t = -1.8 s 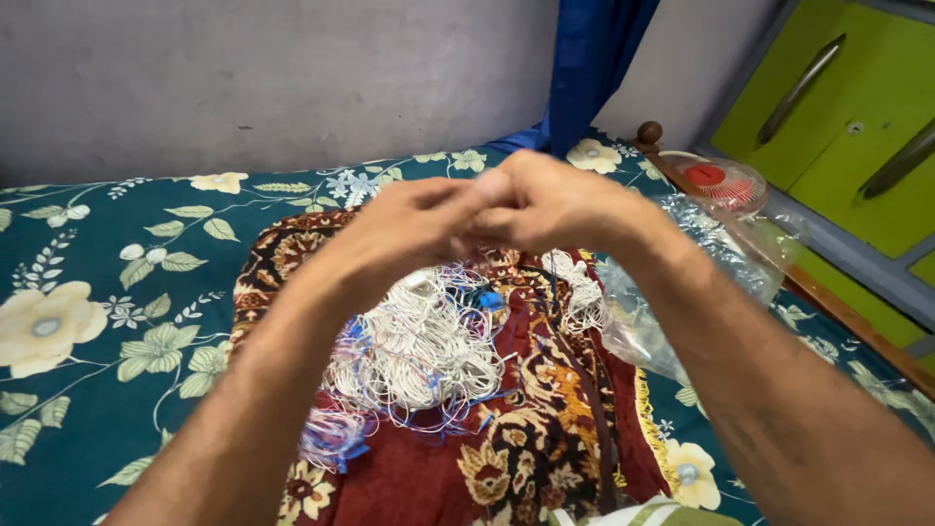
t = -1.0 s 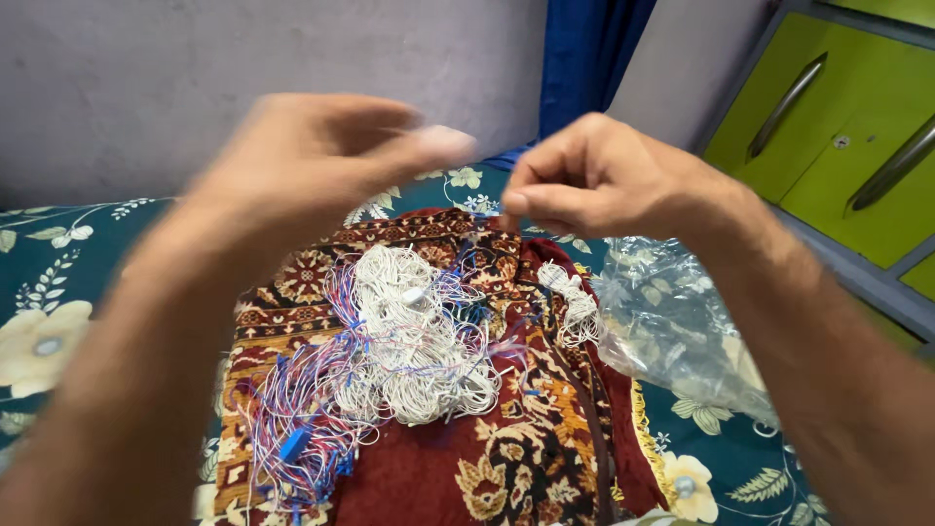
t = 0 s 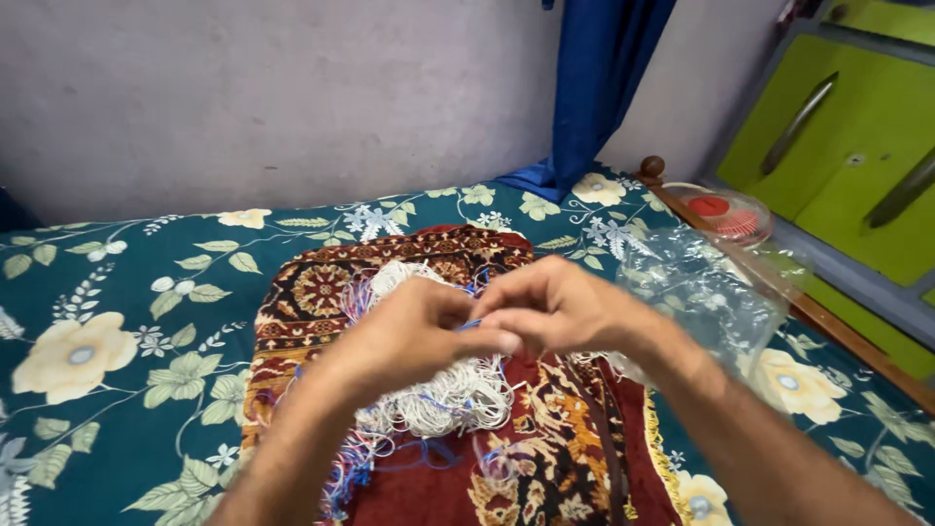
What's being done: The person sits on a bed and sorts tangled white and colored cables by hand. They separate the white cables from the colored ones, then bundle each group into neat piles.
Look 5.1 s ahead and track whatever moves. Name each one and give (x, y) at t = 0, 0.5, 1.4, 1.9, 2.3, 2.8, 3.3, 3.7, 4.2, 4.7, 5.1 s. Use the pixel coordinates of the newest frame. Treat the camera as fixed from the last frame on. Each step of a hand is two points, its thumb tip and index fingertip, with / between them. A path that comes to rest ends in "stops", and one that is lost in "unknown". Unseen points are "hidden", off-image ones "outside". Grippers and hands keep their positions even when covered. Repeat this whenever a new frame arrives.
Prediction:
red, white and blue string-light cable with blue controller box: (348, 456) (325, 433) (341, 424) (323, 458) (334, 459) (300, 452) (316, 411) (325, 402) (327, 439) (329, 430) (331, 394)
left hand: (513, 344)/(490, 338) (418, 333)/(410, 338) (479, 262)/(469, 261) (425, 330)/(404, 352) (438, 379)/(427, 379) (383, 349)/(386, 332) (323, 406)/(243, 435) (350, 396)/(268, 415) (323, 427)/(299, 447) (313, 427)/(314, 417) (314, 413)/(325, 404)
right hand: (493, 324)/(485, 334) (750, 162)/(730, 174) (587, 198)/(572, 208) (699, 219)/(685, 226) (743, 264)/(740, 265) (411, 361)/(398, 341) outside (426, 426)/(441, 408) (429, 411)/(431, 412) (375, 444)/(369, 440) (427, 400)/(425, 406)

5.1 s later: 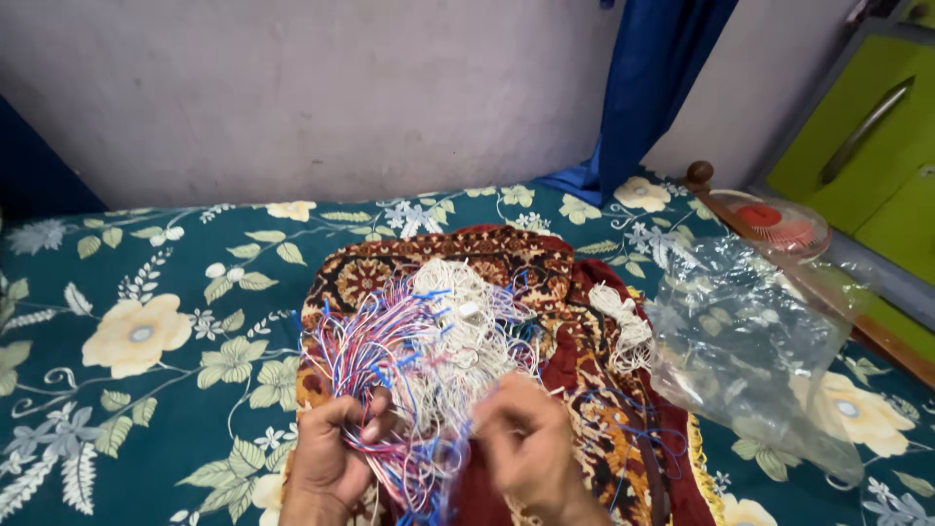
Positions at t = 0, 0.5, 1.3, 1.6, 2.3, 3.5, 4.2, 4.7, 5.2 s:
red, white and blue string-light cable with blue controller box: (383, 394) (487, 356) (560, 303) (530, 295) (501, 368) (512, 270) (510, 282) (512, 339) (524, 326)
left hand: (365, 412)/(375, 404) (466, 369)/(469, 363) (593, 382)/(563, 308) (541, 325)/(545, 322) (540, 362)/(542, 349) (552, 269)/(545, 266) (571, 286)/(544, 292) (549, 394)/(532, 366) (577, 368)/(561, 330)
right hand: (479, 407)/(476, 412) (514, 362)/(491, 353) (584, 198)/(565, 219) (565, 286)/(535, 298) (542, 393)/(508, 265) (620, 271)/(544, 277) (466, 434)/(456, 416) (581, 342)/(589, 350) (596, 260)/(583, 252)

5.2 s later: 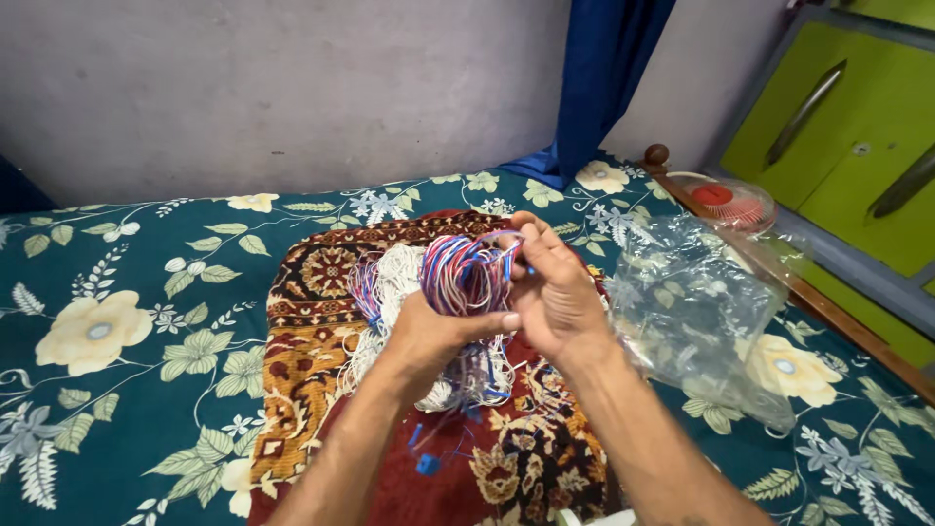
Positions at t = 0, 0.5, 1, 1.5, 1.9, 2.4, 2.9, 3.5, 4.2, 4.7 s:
red, white and blue string-light cable with blue controller box: (465, 292) (460, 299) (430, 286) (463, 350) (487, 368) (441, 317) (494, 310) (518, 314) (490, 379) (473, 287)
left hand: (512, 327)/(501, 295) (498, 317)/(493, 316) (471, 302)/(455, 304) (472, 413)/(441, 388) (476, 422)/(467, 389) (425, 335)/(412, 322) (476, 350)/(473, 314) (495, 356)/(499, 297) (456, 394)/(471, 373) (464, 321)/(476, 288)
right hand: (528, 227)/(518, 221) (507, 233)/(492, 227) (464, 467)/(451, 473) (513, 326)/(514, 320) (518, 307)/(503, 299) (510, 347)/(496, 348) (499, 354)/(491, 359) (532, 255)/(517, 269) (530, 316)/(530, 312) (511, 325)/(494, 322)

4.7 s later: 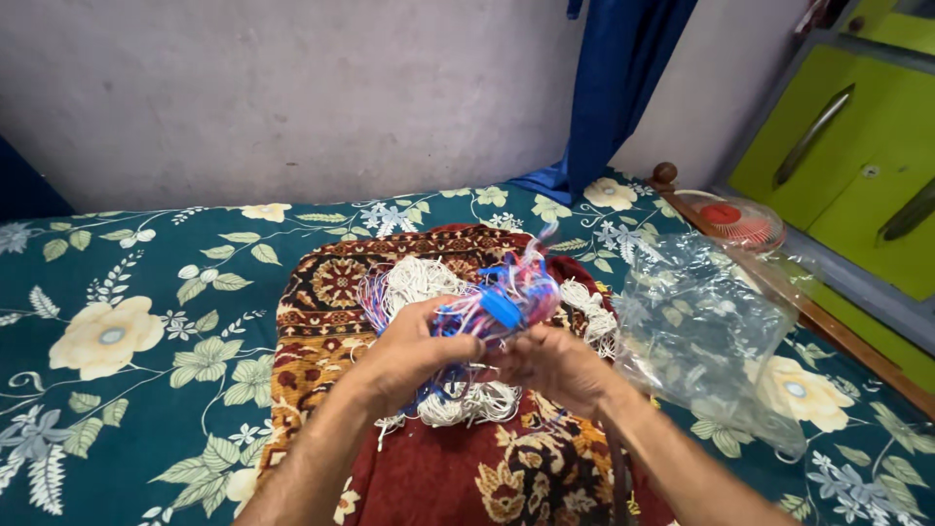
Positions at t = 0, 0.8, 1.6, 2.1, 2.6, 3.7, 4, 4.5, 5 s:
red, white and blue string-light cable with blue controller box: (485, 314) (536, 276) (523, 302) (508, 391) (510, 330) (473, 355) (471, 335) (524, 359) (489, 253)
left hand: (477, 349)/(488, 316) (496, 316)/(491, 274) (483, 322)/(477, 304) (474, 393)/(483, 358) (475, 355)/(471, 336) (448, 373)/(441, 356) (454, 350)/(442, 330) (489, 360)/(498, 344) (475, 279)/(465, 276)
right hand: (521, 353)/(504, 349) (506, 299)/(499, 282) (502, 357)/(497, 358) (564, 295)/(554, 293) (494, 398)/(480, 398) (529, 354)/(568, 324) (473, 390)/(473, 391) (508, 314)/(492, 314) (532, 252)/(500, 243)

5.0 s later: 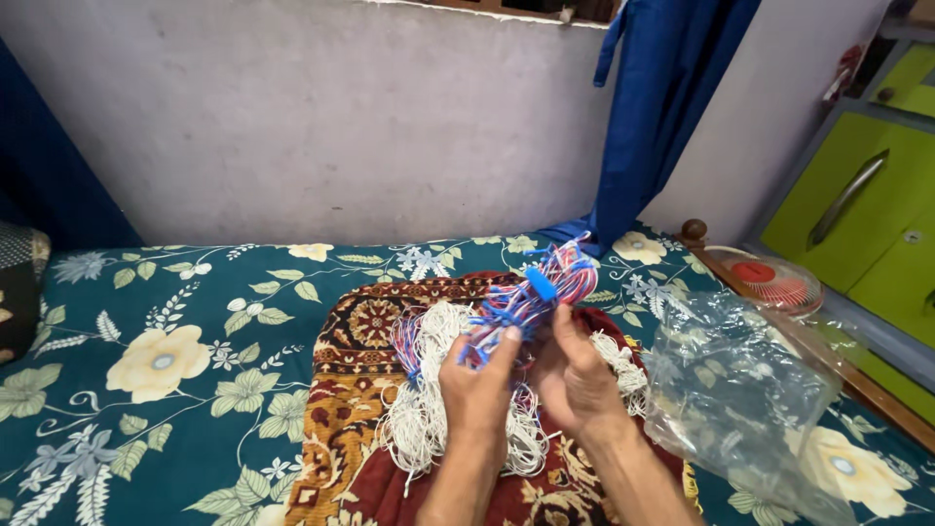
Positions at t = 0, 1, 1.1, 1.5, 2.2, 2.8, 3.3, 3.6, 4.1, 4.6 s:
red, white and blue string-light cable with blue controller box: (526, 302) (554, 340) (545, 352) (565, 396) (567, 418) (559, 417) (558, 423) (559, 433) (475, 419) (480, 421)
left hand: (511, 327)/(500, 323) (395, 338)/(509, 273) (388, 349)/(504, 283) (413, 380)/(524, 326) (449, 386)/(531, 349) (498, 384)/(534, 352) (493, 387)/(530, 359) (559, 415)/(529, 363) (446, 410)/(471, 367) (450, 413)/(456, 373)
right hand: (568, 305)/(537, 294) (652, 328)/(573, 282) (652, 336)/(560, 288) (675, 395)/(590, 337) (673, 408)/(589, 351) (663, 397)/(581, 349) (656, 405)/(576, 355) (650, 406)/(571, 359) (692, 412)/(584, 357) (686, 417)/(583, 363)

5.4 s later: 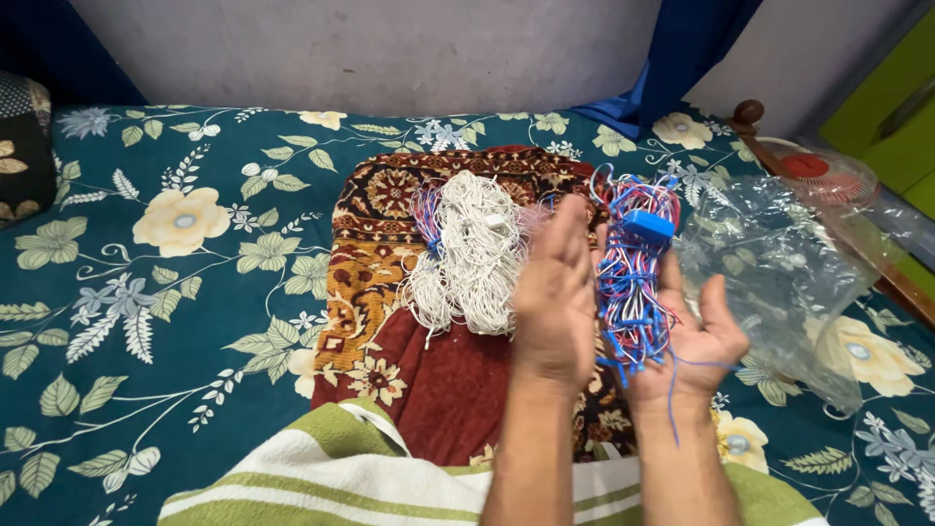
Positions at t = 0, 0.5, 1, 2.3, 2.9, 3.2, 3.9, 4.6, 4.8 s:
red, white and blue string-light cable with blue controller box: (634, 275) (649, 277) (615, 272) (563, 264) (527, 236) (491, 225) (514, 203) (565, 227) (555, 215)
left hand: (553, 236)/(570, 191) (407, 255)/(525, 200) (493, 235)/(558, 209) (569, 225)/(561, 202) (543, 228)/(533, 195) (515, 242)/(507, 193) (666, 206)/(555, 150) (499, 154)/(561, 158) (420, 205)/(527, 144)
right hand: (725, 266)/(644, 220) (745, 285)/(661, 225) (728, 270)/(629, 214) (471, 226)/(468, 167) (532, 234)/(530, 168) (496, 257)/(494, 180) (644, 224)/(565, 199) (670, 191)/(591, 165) (707, 202)/(620, 155)

